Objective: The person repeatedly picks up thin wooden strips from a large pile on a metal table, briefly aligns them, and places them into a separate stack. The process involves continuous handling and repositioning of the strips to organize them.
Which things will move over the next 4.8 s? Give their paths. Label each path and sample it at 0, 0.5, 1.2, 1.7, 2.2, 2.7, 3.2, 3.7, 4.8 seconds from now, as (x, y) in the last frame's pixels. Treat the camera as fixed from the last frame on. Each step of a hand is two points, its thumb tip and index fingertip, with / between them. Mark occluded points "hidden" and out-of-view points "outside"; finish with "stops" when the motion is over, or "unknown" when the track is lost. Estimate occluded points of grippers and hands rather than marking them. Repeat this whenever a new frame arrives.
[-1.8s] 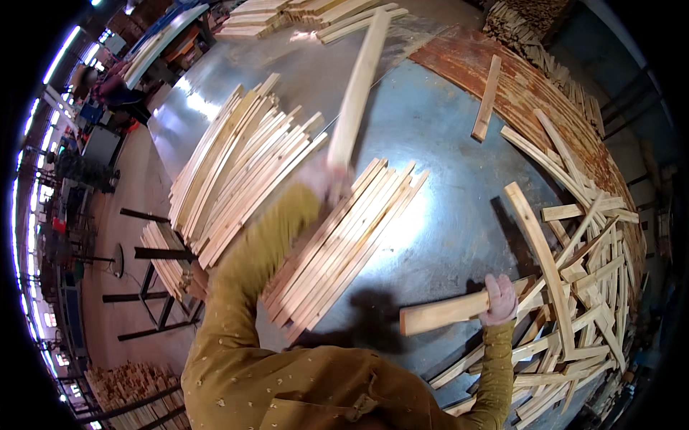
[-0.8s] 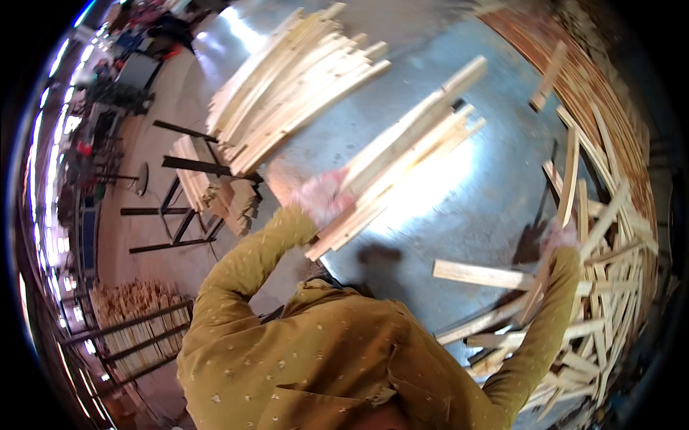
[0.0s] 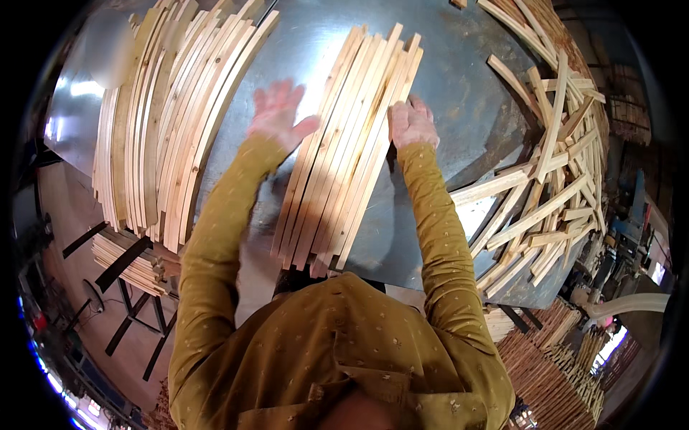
wide bundle of wooden strips: (342, 145) outside (346, 161) (276, 160) (269, 166) (269, 166) (269, 166) (269, 166) (245, 153)
curved wooden strip: hidden hidden hidden hidden (322, 135) (202, 202) (369, 137) (348, 136) (155, 93)
tan wooden strip: hidden hidden hidden (331, 163) (367, 158) (311, 159) (489, 115) (362, 127) (168, 89)
left hand: (312, 124)/(297, 87) outside (318, 192)/(290, 157) (291, 219)/(272, 196) (319, 204)/(318, 184) (250, 293)/(207, 275) (335, 223)/(320, 181) (342, 216)/(311, 191) (174, 167)/(133, 152)
right hand: (394, 110)/(403, 99) (505, 5)/outside (353, 193)/(383, 153) (312, 172)/(331, 144) (356, 163)/(375, 146) (298, 159)/(314, 146) (484, 133)/(473, 110) (368, 140)/(361, 126) (275, 178)/(311, 138)

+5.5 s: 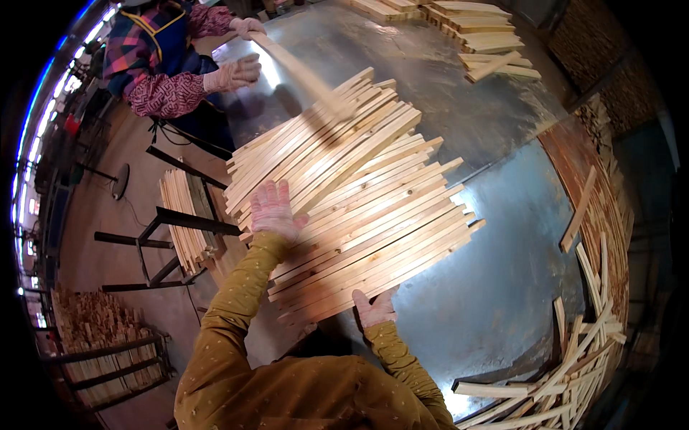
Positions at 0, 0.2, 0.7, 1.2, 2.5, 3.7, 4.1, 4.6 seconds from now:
wide bundle of wooden strips: (377, 256) (368, 243) (336, 171) (350, 151) (327, 164) stops
curved wooden strip: (347, 156) (335, 144) (283, 103) hidden hidden hidden hidden hidden
tan wooden strip: (355, 161) (342, 149) (289, 107) hidden hidden hidden hidden hidden
curved wooden strip: hidden hidden hidden hidden (541, 367) (436, 299) (436, 299) (431, 280)
pale wooden strip: hidden hidden hidden hidden hidden (456, 352) (465, 350) (464, 338)
pale wooden strip: hidden hidden hidden hidden hidden (522, 382) (504, 375) (504, 375)
left hand: (304, 216)/(280, 180) (298, 200)/(275, 167) (287, 167)/(275, 137) (311, 206)/(309, 183) (473, 379)/(478, 372) (433, 358)/(438, 353) (443, 375)/(437, 375) (373, 301)/(367, 289)
right hand: (356, 292)/(402, 280) (349, 275)/(394, 261) (315, 201)/(360, 192) (485, 275)/(494, 274) (513, 323)/(524, 307) (542, 357)/(532, 356) (480, 350)/(498, 342) (468, 330)/(462, 328)

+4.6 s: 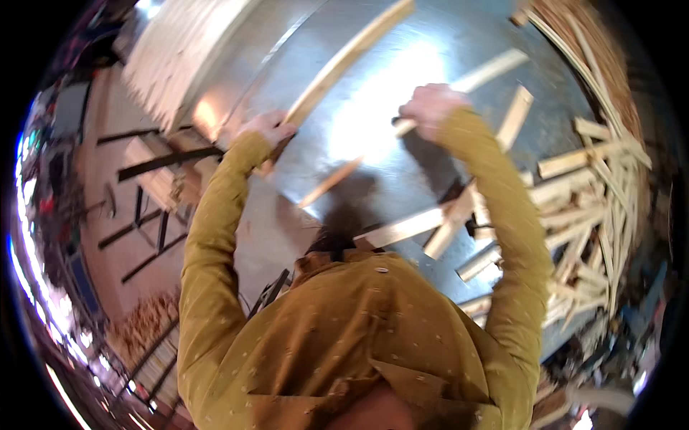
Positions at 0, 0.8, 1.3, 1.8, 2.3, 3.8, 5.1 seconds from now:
curved wooden strip: (328, 75) (317, 96) (317, 96) (317, 96) (317, 96) (315, 51) (293, 75)
pale wooden strip: (407, 125) (322, 101) (322, 101) (322, 101) (322, 101) (323, 60) (302, 80)
pale wooden strip: (431, 219) (477, 201) (441, 159) (424, 137) (403, 113) (361, 105) (361, 105)
pair of wooden strips: hidden (536, 208) (457, 163) (428, 132) (408, 118) (376, 116) (376, 116)
thin wooden strip: hidden hidden hidden hidden hidden (521, 211) (429, 127)
tan wooden strip: hidden hidden hidden hidden hidden (591, 191) (572, 218)
left hand: (290, 128)/(286, 123) (384, 229)/(398, 200) (411, 192)/(415, 168) (405, 203)/(386, 158) (374, 187)/(357, 148) (292, 130)/(279, 95) (391, 188)/(380, 174)
right hand: (413, 117)/(407, 119) (523, 203)/(551, 220) (455, 173)/(460, 167) (461, 136)/(482, 138) (493, 203)/(514, 208) (560, 248)/(572, 247) (507, 245)/(508, 235)

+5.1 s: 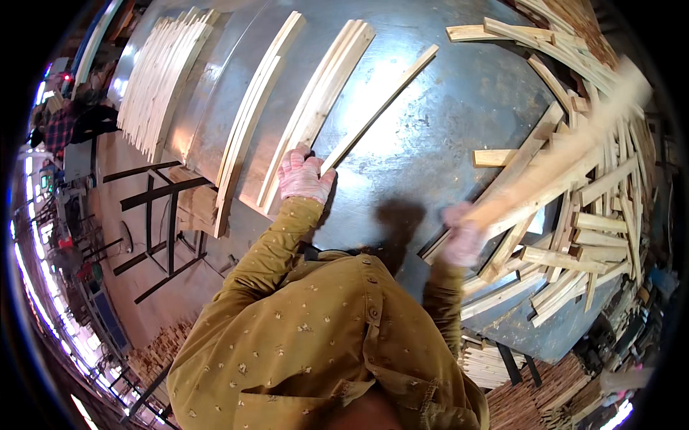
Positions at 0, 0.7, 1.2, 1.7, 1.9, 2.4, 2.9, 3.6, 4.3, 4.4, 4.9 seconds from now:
pale wooden strip: (304, 105) (314, 114) (316, 117) (317, 119) (317, 119) (313, 98) (330, 120) (330, 120) hidden hidden hidden
pair of wooden strips: (317, 111) (324, 121) (327, 122) (329, 124) (329, 124) (324, 107) (339, 127) (339, 127) hidden hidden hidden
thin wooden strip: (375, 113) (338, 124) (338, 126) (339, 128) (339, 128) (334, 114) (347, 131) (347, 131) hidden hidden hidden
tan wooden strip: (549, 172) (396, 133) (321, 147) (263, 120) (251, 120) (248, 147) (248, 147) (248, 147) hidden hidden hidden
curved wooden strip: hidden hidden hidden (523, 71) (516, 77) (317, 87) (300, 136) (300, 136) (300, 136) hidden hidden
pair of wooden strips: hidden hidden hidden hidden hidden (567, 157) (500, 175) (379, 160) (346, 132) (339, 139) hidden
long wooden strip: hidden hidden hidden (520, 172) (520, 172) (520, 172) (499, 183) (477, 195) (374, 142) (365, 145) hidden
left hand: (331, 175)/(319, 163) (318, 167)/(280, 138) (298, 146)/(303, 97) (248, 159)/(236, 141) (243, 156)/(220, 130) (328, 145)/(294, 109) (446, 211)/(445, 187) (383, 187)/(373, 162) (327, 185)/(313, 166) (279, 165)/(264, 156) (363, 138)/(367, 136)
right hand: (474, 219)/(475, 208) (367, 205)/(363, 196) (412, 202)/(410, 169) (569, 116)/(589, 101) (555, 135)/(568, 124) (421, 156)/(440, 149) (557, 154)/(547, 127) (460, 203)/(491, 202) (339, 173)/(383, 160) (334, 172)/(377, 159) (388, 72)/(392, 51)

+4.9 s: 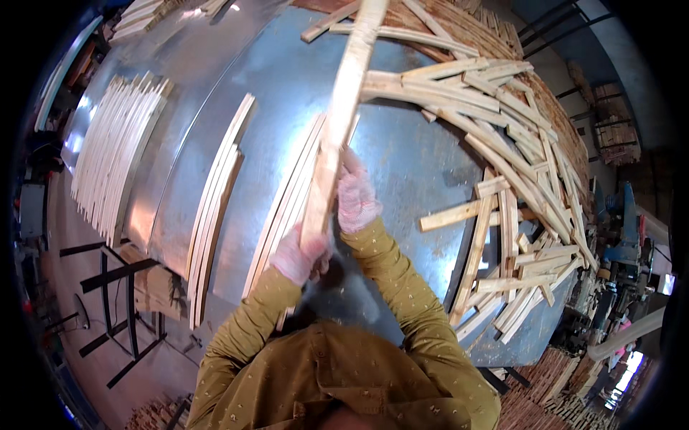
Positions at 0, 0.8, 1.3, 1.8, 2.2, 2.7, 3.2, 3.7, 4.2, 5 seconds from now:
small bundle of curved strips: (213, 204) (213, 204) (213, 204) (213, 204) (220, 196) (145, 161) (94, 171) stops
narrow bundle of wooden strips: (296, 204) (302, 227) (303, 221) (303, 221) (303, 221) (309, 218) (295, 214) (253, 177) (216, 171) (159, 168)
curved wooden strip: (342, 113) (309, 196) (294, 238) (223, 165) (228, 189) hidden hidden hidden hidden hidden
left hand: (326, 236)/(326, 229) (236, 318)/(244, 324) (235, 315)/(261, 320) (234, 219)/(222, 218) (228, 234)/(195, 211) (151, 204)/(127, 184) (152, 186)/(130, 164) (251, 234)/(226, 192) (197, 180)/(209, 173) (105, 220)/(104, 217)
right hand: (344, 175)/(343, 149) (319, 113)/(334, 91) (343, 103)/(354, 86) (377, 243)/(385, 228) (352, 245)/(361, 228) (339, 239)/(344, 229) (300, 237)/(323, 223) (263, 232)/(269, 217) (205, 227)/(241, 192) (140, 221)/(166, 197)

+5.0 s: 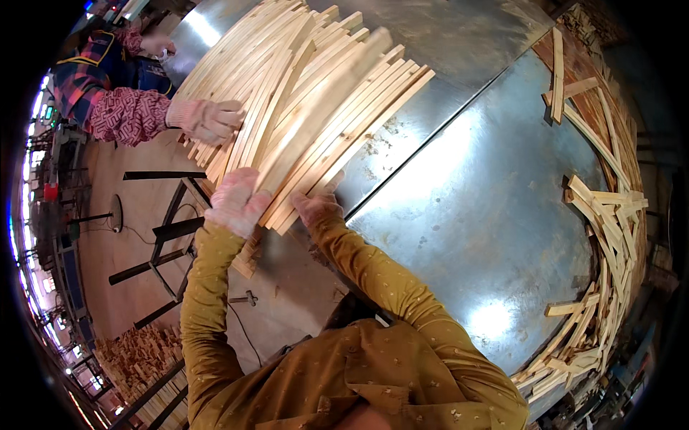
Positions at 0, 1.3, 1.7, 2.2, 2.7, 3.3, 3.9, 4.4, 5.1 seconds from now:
narrow bundle of wooden strips: (347, 140) (340, 126) stops
curved wooden strip: (321, 113) (288, 83) (302, 94) (302, 94) (302, 94) (302, 94) (302, 94) (302, 94) hidden
thin wooden strip: hidden (401, 152) (476, 121) (564, 91) (564, 91) (564, 91) (564, 91) (573, 73) (582, 76)
tan wooden strip: hidden hidden hidden (599, 221) (557, 268) (475, 219) hidden hidden hidden
broad wooden strip: hidden hidden hidden hidden (604, 242) (564, 275) (586, 183) (618, 169) (590, 92)
left hand: (264, 189)/(256, 180) (258, 146)/(246, 123) (327, 178)/(319, 141) (502, 316)/(505, 294) (533, 270)/(531, 237) (479, 208)/(477, 201) (521, 248)/(510, 226) (560, 109)/(553, 75) (573, 89)/(564, 84)
right hand: (295, 192)/(338, 176) (342, 185)/(370, 177) (406, 226)/(413, 213) (599, 274)/(613, 266) (583, 307)/(578, 290) (541, 272)/(541, 263) (554, 244)/(545, 246) (604, 203)/(594, 202) (573, 112)/(565, 112)

